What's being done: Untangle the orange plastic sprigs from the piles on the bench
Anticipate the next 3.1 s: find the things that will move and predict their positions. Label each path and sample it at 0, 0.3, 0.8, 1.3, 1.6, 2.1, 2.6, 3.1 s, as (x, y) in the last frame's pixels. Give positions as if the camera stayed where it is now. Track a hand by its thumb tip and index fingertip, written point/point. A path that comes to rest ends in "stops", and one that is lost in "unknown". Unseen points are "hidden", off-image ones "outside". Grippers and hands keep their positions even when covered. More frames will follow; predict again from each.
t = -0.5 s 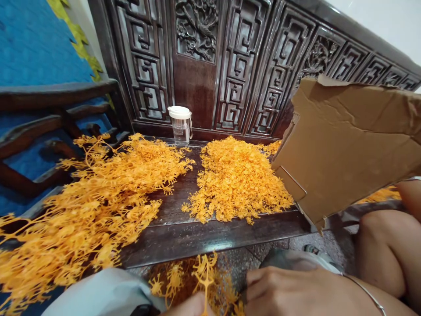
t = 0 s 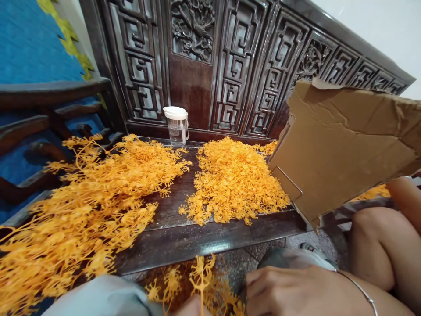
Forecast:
branched orange plastic sprig: (197, 286) (194, 276) (189, 259) (190, 253) (188, 244) (178, 242) (177, 249) (175, 243)
small orange plastic sprig tips: hidden (255, 268) (253, 177) hidden hidden hidden hidden hidden
right hand: outside (260, 289)/(285, 286) (252, 176)/(248, 183) (236, 166)/(239, 180) (239, 166)/(243, 176) (217, 182)/(224, 192) (197, 220)/(188, 216) (191, 208)/(190, 211)

